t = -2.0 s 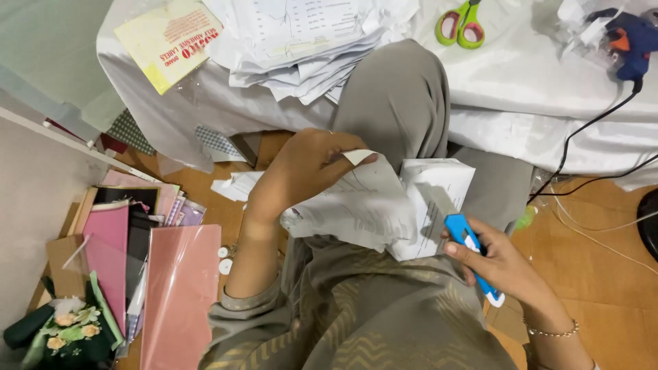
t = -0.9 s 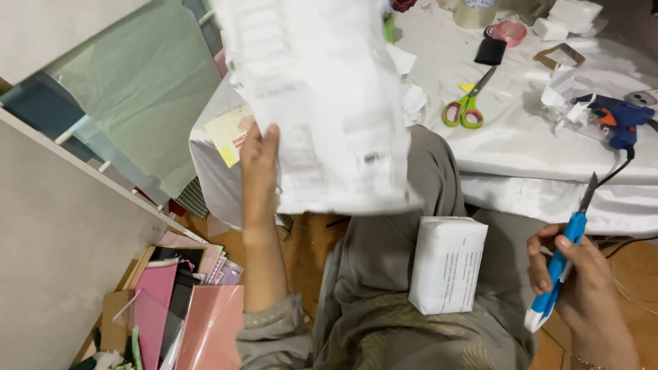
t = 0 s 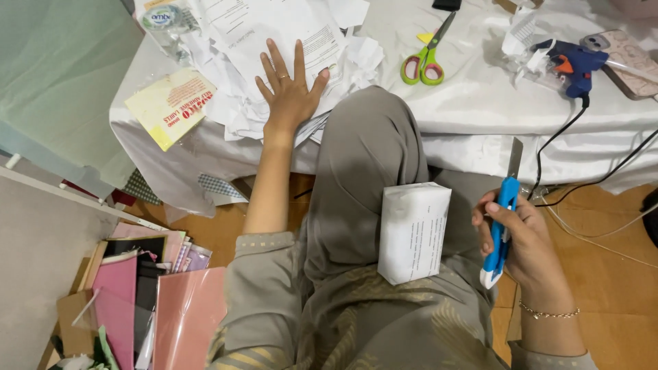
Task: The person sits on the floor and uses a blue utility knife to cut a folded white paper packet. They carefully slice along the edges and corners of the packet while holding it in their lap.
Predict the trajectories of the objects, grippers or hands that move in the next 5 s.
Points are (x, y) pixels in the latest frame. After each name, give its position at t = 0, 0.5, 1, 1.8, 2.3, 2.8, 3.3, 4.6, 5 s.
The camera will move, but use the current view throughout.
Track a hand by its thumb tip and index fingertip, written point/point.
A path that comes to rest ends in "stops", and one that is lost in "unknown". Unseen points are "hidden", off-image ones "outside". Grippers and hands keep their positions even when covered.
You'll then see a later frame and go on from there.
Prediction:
blue utility knife: (503, 218) (489, 215) (456, 235) (477, 267) (476, 242) (456, 250) (431, 237) (471, 192) (454, 212)
white paper-wrapped packet: (413, 232) (413, 232) (414, 233) (458, 224) (390, 228) (377, 228) (368, 196) (389, 195) (393, 181)
loose printed paper sheet: (283, 36) (293, 64) (286, 83) stops
left hand: (327, 70)/(296, 41) (325, 88)/(306, 72) (371, 168)/(375, 164) (420, 257)/(421, 217) (344, 213)/(315, 180) (359, 241)/(314, 180) (380, 218)/(323, 186) (341, 203)/(319, 175) (342, 187)/(349, 173)
right hand: (487, 204)/(484, 203) (464, 203)/(467, 195) (440, 218)/(438, 215) (514, 207)/(472, 198) (474, 256)/(448, 211) (428, 281)/(417, 225) (407, 239)/(408, 219) (442, 188)/(455, 168) (446, 220)/(473, 184)

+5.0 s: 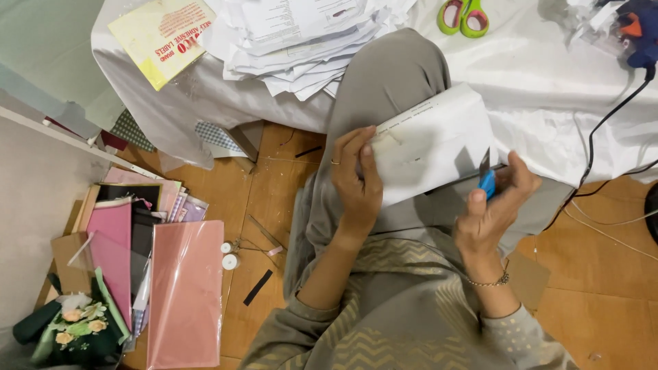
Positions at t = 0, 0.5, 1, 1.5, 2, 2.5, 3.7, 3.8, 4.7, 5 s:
blue utility knife: (486, 185) (424, 211) (418, 202) (421, 190) (424, 188) (448, 185) (471, 174) (471, 176) (508, 213) (486, 226)
white paper-wrapped packet: (430, 144) (435, 140) (432, 137) (434, 133) (436, 135) (430, 141) (432, 148) (433, 149) (437, 193) (428, 216)
left hand: (364, 146)/(374, 130) (369, 149)/(378, 135) (368, 150)/(377, 137) (370, 152)/(379, 141) (371, 153)/(381, 143) (368, 155)/(376, 144) (374, 156)/(383, 151) (374, 154)/(382, 152) (369, 175)/(378, 173) (432, 252)/(415, 181)
right hand: (478, 194)/(512, 156) (409, 213)/(426, 197) (405, 204)/(421, 189) (407, 190)/(424, 174) (411, 190)/(426, 175) (432, 183)/(451, 169) (454, 169)/(473, 155) (454, 172)/(473, 159) (469, 215)/(483, 195) (437, 248)/(455, 194)

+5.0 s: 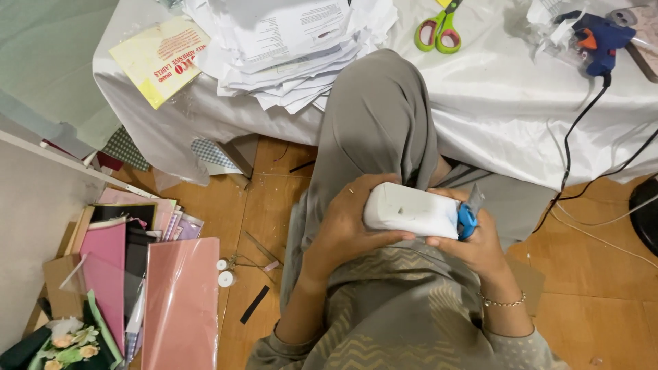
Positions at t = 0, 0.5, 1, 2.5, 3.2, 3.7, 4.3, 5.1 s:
blue utility knife: (467, 219) (473, 218) (464, 218) (471, 241) (490, 249) (493, 244) (416, 246) (421, 243)
white paper-wrapped packet: (411, 211) (396, 211) (379, 201) (404, 188) (429, 237) (394, 209) (338, 172) (337, 170)
left hand: (414, 241)/(396, 175) (369, 187)/(355, 160) (333, 168)/(335, 149) (329, 177)/(351, 159) (428, 270)/(418, 211) (412, 242)/(395, 204) (360, 199)/(354, 171) (357, 197)/(358, 170)
right hand: (423, 242)/(437, 191) (442, 225)/(443, 196) (435, 225)/(431, 204) (428, 258)/(450, 205) (439, 258)/(440, 217) (501, 248)/(480, 225) (412, 254)/(411, 241) (418, 252)/(415, 237)

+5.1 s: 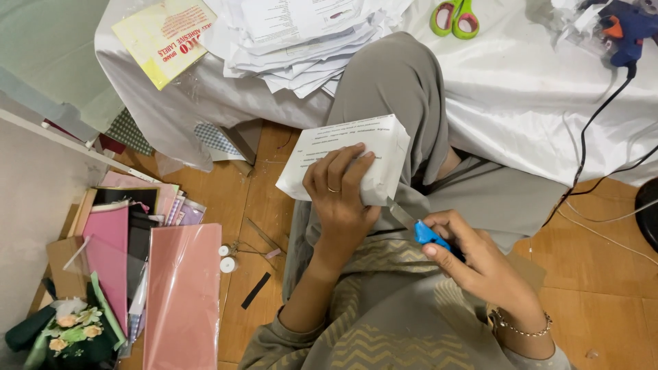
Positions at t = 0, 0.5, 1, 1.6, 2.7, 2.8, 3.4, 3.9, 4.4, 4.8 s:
blue utility knife: (431, 237) (432, 227) (442, 230) (441, 235) (439, 242) (442, 238) (436, 231) stops
white paper-wrapped packet: (347, 159) (353, 159) (354, 155) (357, 157) (359, 163) stops
left hand: (368, 188)/(370, 160) (374, 197)/(368, 148) (387, 182)/(334, 132) (395, 178)/(341, 137) (393, 182)/(347, 145) (394, 181)/(347, 145) (395, 175)/(349, 145) (396, 178)/(353, 150) stops
right hand: (427, 247)/(424, 231) (428, 231)/(421, 220) (441, 204)/(419, 209) (424, 214)/(430, 198) (418, 214)/(422, 202) (419, 212)/(422, 201) (412, 204)/(419, 193) (411, 203)/(419, 193) (411, 203)/(419, 193) (412, 209)/(419, 191)

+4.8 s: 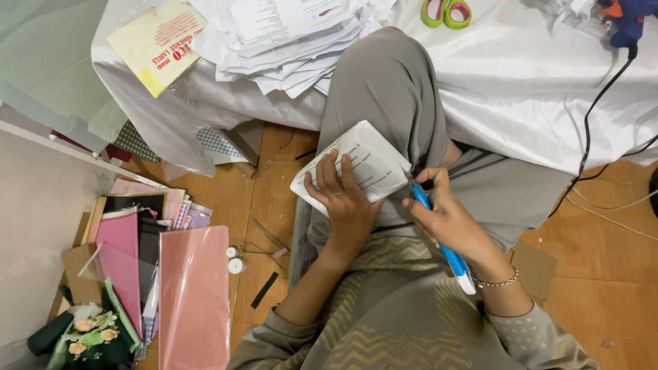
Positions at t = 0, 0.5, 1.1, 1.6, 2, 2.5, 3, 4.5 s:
blue utility knife: (436, 226) (439, 220) (440, 235) (422, 212) (428, 208) (432, 212) (429, 212) (423, 204)
white paper-wrapped packet: (354, 166) (361, 174) (363, 195) (351, 186) (354, 183) stops
left hand: (394, 177)/(345, 156) (390, 194)/(343, 146) (372, 225)/(345, 172) (365, 200)/(336, 169) (371, 186)/(350, 170) (375, 187)/(353, 173) (373, 185)/(356, 174) (382, 189)/(349, 171)
right hand: (408, 207)/(416, 188) (417, 208)/(424, 185) (424, 239)/(418, 232) (409, 213)/(401, 205) (415, 205)/(408, 198) (420, 209)/(413, 206) (417, 206)/(409, 204) (409, 206)/(406, 197)

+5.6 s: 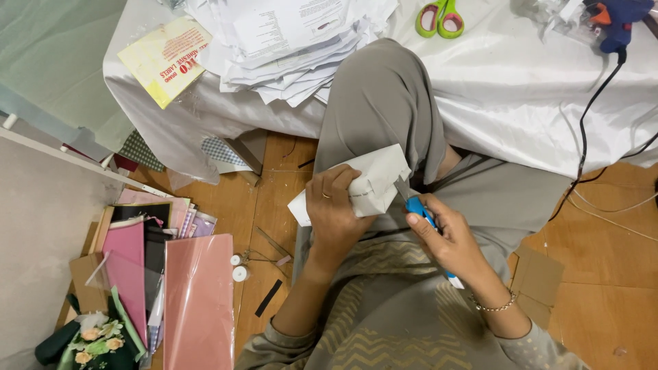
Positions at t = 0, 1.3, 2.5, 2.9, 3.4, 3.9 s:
blue utility knife: (424, 220) (424, 222) (420, 232) (420, 234) (424, 237) (445, 263)
left hand: (379, 187)/(357, 175) (377, 188)/(361, 176) (378, 183)/(361, 171) (378, 184)/(363, 173) (380, 183)/(366, 174) (384, 188)/(372, 179)
right hand: (410, 215)/(403, 210) (409, 218)/(403, 211) (405, 229)/(399, 227) (407, 231)/(403, 233) (411, 226)/(401, 230) (428, 230)/(413, 244)

